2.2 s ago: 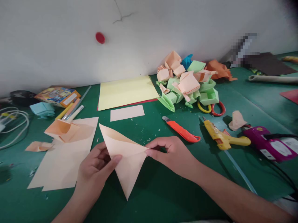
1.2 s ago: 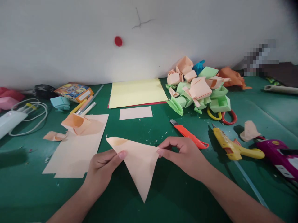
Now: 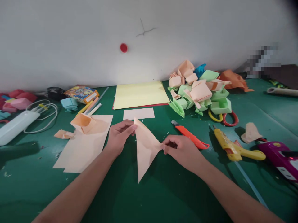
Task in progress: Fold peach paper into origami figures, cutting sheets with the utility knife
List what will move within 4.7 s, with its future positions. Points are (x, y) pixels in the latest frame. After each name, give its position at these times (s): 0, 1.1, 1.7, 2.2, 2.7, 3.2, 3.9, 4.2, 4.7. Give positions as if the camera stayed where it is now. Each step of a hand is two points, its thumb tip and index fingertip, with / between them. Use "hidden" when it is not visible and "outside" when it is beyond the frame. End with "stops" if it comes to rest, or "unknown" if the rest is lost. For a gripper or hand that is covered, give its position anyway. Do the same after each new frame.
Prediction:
peach paper square: (146, 148) (145, 153) (147, 151) (147, 152) (147, 150) (147, 150) (149, 146) (151, 142) (151, 137)
left hand: (136, 126)/(136, 130) (134, 124)/(134, 126) (131, 123)/(134, 119) (132, 125)/(132, 127) (133, 125)/(132, 129) (132, 124)/(132, 130) (139, 131)/(136, 140) (144, 136)/(140, 144) (145, 140)/(143, 148)
right hand: (163, 147)/(163, 151) (164, 149)/(164, 153) (163, 147)/(164, 151) (163, 146)/(164, 151) (162, 146)/(164, 151) (162, 145)/(164, 151) (166, 140)/(168, 146) (167, 137)/(169, 144) (169, 134)/(169, 141)

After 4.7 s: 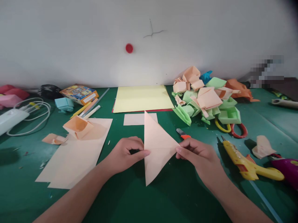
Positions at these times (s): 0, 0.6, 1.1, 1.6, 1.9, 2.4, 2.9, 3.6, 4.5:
peach paper square: (156, 148) (163, 136) (169, 134) (170, 130) (172, 130) (173, 130) (171, 129) (162, 134) (164, 134)
left hand: (150, 152)/(146, 160) (153, 160)/(148, 166) (153, 164)/(152, 167) (153, 159)/(148, 162) (154, 158)/(150, 162) (148, 147)/(142, 159) (147, 156)/(137, 161) (151, 155)/(147, 159) (155, 165)/(148, 168)
right hand: (177, 146)/(177, 154) (182, 141)/(182, 147) (186, 139)/(187, 145) (189, 139)/(194, 147) (190, 138)/(197, 148) (191, 136)/(195, 144) (188, 138)/(193, 146) (181, 144)/(183, 150) (183, 143)/(185, 151)

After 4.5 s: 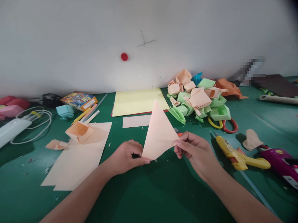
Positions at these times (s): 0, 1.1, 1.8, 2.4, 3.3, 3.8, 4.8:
peach paper square: (159, 133) (163, 129) (156, 137) (157, 142) (152, 144) (146, 143) (158, 183)
left hand: (153, 161)/(146, 166) (148, 155)/(139, 164) (144, 153)/(142, 129) (132, 138)/(126, 120) (131, 141)/(140, 143) (136, 147)/(138, 145) (163, 176)/(162, 159)
right hand: (176, 140)/(179, 147) (179, 138)/(182, 144) (169, 145)/(176, 153) (171, 150)/(175, 155) (176, 141)/(179, 138) (173, 152)/(171, 146) (159, 176)/(161, 143)

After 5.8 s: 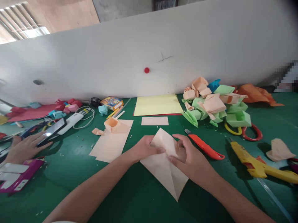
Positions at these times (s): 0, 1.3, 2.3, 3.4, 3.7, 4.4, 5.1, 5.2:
peach paper square: (166, 162) (162, 143) (162, 151) (165, 159) (166, 160) (162, 149) stops
left hand: (166, 150)/(165, 145) (152, 142)/(151, 135) (152, 147)/(150, 142) (157, 169)/(165, 150) (157, 176)/(167, 150) (153, 157)/(163, 146) (151, 158)/(159, 152) (149, 160)/(158, 153)
right hand: (172, 155)/(173, 137) (179, 145)/(178, 129) (178, 146)/(177, 147) (178, 149)/(165, 155) (182, 154)/(166, 154) (172, 159)/(163, 157) (172, 159)/(164, 159) (173, 159)/(163, 159)

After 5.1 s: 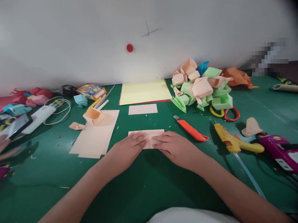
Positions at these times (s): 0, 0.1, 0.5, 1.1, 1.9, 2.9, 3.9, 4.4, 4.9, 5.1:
left hand: (139, 150)/(148, 143) (137, 152)/(147, 143) (140, 151)/(148, 143) (139, 149)/(146, 143) (139, 147)/(146, 139) (140, 151)/(145, 140) (142, 161)/(144, 141) (141, 159)/(145, 139) (134, 142)/(136, 131) (133, 142)/(133, 132)
right hand: (161, 148)/(152, 149) (161, 148)/(152, 149) (163, 147)/(153, 149) (165, 146)/(155, 149) (168, 147)/(155, 149) (162, 146)/(156, 149) (161, 136)/(149, 132) (178, 135)/(166, 131) (179, 139)/(165, 131) (179, 140)/(165, 131)

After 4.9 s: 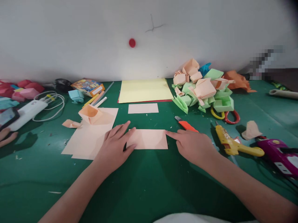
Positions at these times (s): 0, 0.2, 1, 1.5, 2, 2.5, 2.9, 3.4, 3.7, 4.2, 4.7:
peach paper square: (147, 139) (147, 139) (155, 145) (159, 146) (161, 146) (151, 138) (147, 138) (151, 144) (159, 139) (158, 135) (158, 146)
left hand: (134, 143)/(136, 131) (133, 143)/(132, 132) (144, 129)/(143, 122) (150, 163)/(147, 119) (154, 157)/(138, 118) (152, 143)/(136, 117) (151, 142)/(134, 119) (143, 138)/(136, 121) (150, 145)/(153, 140) (142, 133)/(145, 135) (138, 133)/(134, 141)
right hand: (181, 141)/(166, 132) (181, 142)/(166, 132) (167, 144)/(158, 133) (168, 139)/(160, 132) (169, 137)/(162, 131) (165, 158)/(156, 135) (165, 147)/(153, 141) (168, 140)/(160, 143) (167, 146)/(161, 135) (170, 135)/(167, 139) (170, 134)/(178, 144)

